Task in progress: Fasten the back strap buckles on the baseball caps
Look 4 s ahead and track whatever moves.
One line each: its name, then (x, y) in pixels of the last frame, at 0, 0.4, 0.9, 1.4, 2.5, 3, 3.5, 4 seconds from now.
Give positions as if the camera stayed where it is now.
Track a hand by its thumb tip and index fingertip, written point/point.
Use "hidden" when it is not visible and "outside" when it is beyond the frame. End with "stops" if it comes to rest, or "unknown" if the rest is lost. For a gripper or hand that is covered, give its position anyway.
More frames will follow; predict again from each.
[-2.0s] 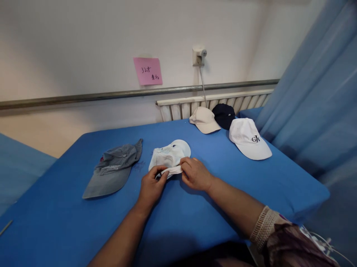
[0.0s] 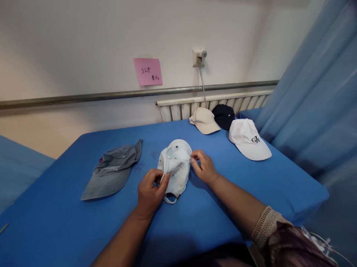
pale blue cap with pony logo: (175, 165) (176, 167) (176, 167) (178, 168) (174, 178) (173, 177) (173, 182) (168, 184)
left hand: (168, 175)/(165, 180) (161, 174)/(160, 169) (168, 182)/(168, 175) (168, 180)/(170, 179) (155, 174)/(154, 175) (155, 174)/(154, 175) (155, 171)/(152, 170) (154, 169)/(151, 168)
right hand: (192, 163)/(190, 160) (187, 167)/(186, 167) (186, 166)/(187, 168) (187, 167)/(187, 169) (186, 177)/(183, 176) (187, 169)/(185, 169) (188, 177)/(189, 176) (190, 177)/(189, 176)

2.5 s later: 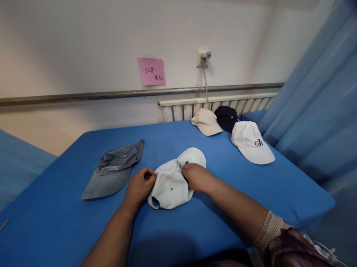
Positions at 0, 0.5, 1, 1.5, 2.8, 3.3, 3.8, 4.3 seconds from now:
pale blue cap with pony logo: (175, 180) (173, 179) (173, 185) (169, 187) (173, 184) (173, 180) (172, 181) (172, 186)
left hand: (155, 175)/(154, 177) (156, 176)/(154, 176) (155, 172)/(152, 171) (154, 170)/(152, 169) (145, 179)/(144, 178) (165, 185)/(157, 184) (165, 188)/(162, 192) (157, 165)/(156, 166)
right hand: (186, 179)/(184, 179) (187, 171)/(185, 171) (189, 180)/(190, 179) (191, 180)/(190, 179) (186, 179)/(187, 179) (185, 178)/(186, 180) (192, 163)/(191, 162) (197, 182)/(202, 187)

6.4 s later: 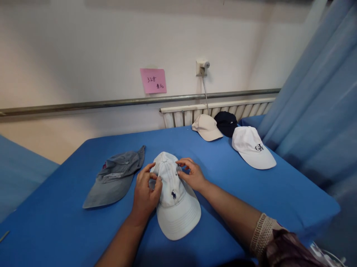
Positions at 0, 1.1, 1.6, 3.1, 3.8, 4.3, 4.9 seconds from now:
pale blue cap with pony logo: (175, 194) (173, 194) (173, 195) hidden (228, 153) (229, 153) (230, 156)
left hand: (159, 178)/(158, 181) (150, 171)/(150, 173) (150, 172)/(150, 175) (162, 178)/(163, 179) (164, 181)/(165, 182) (165, 180)/(165, 181) (147, 175)/(145, 169)
right hand: (179, 173)/(175, 165) (186, 167)/(185, 168) (197, 223)/(198, 211) unknown

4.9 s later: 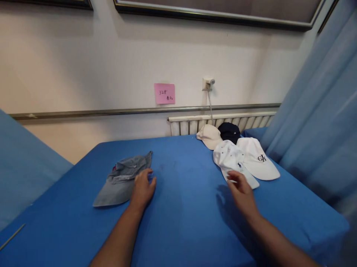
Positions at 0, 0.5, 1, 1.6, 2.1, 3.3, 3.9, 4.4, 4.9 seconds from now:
gray cap with white lettering: (122, 180) (124, 176) (185, 179) (181, 185) (182, 184) (181, 166) (184, 170) (182, 174) (181, 173)
left hand: (155, 177)/(154, 172) (142, 177)/(143, 175) (160, 175)/(163, 178) (176, 192)/(176, 184) (173, 184)/(173, 184) (186, 183)/(193, 178) (179, 179)/(182, 176) (186, 189)/(190, 187) (182, 179)/(182, 183)
right hand: (229, 182)/(230, 174) (190, 184)/(187, 182) (206, 166)/(204, 163) (193, 177)/(191, 175) (192, 185)/(187, 179) (194, 167)/(193, 165) (199, 165)/(194, 162) (192, 172)/(186, 171) (187, 180)/(185, 174)

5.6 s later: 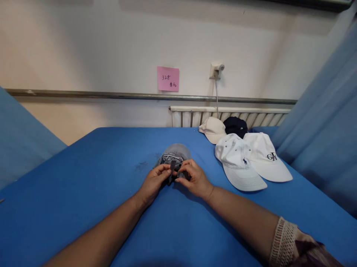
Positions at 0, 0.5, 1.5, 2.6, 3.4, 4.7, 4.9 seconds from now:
left hand: (173, 170)/(174, 171) (175, 174)/(176, 175) (177, 177)/(175, 178) (177, 177)/(173, 180) (164, 163)/(163, 170) (176, 177)/(174, 183) (176, 176)/(176, 181)
right hand: (177, 180)/(178, 173) (179, 176)/(177, 169) (177, 180)/(176, 174) (176, 181)/(174, 176) (183, 170)/(183, 166) (177, 181)/(176, 175) (178, 181)/(177, 175)

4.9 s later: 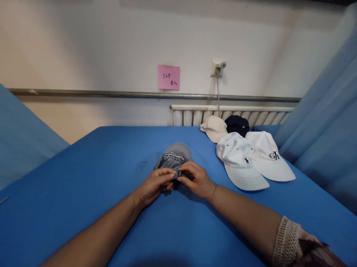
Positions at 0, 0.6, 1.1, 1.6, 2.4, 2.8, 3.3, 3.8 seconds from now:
left hand: (177, 175)/(176, 179) (177, 176)/(175, 182) (176, 174)/(175, 177) (177, 177)/(175, 181) (176, 174)/(178, 170) (182, 184)/(182, 179) (179, 182)/(178, 181) (177, 176)/(174, 173)
right hand: (178, 179)/(178, 173) (177, 183)/(175, 176) (180, 176)/(179, 171) (176, 182)/(176, 177) (184, 173)/(183, 178) (183, 177)/(184, 184) (186, 171)/(185, 177) (182, 176)/(181, 174)

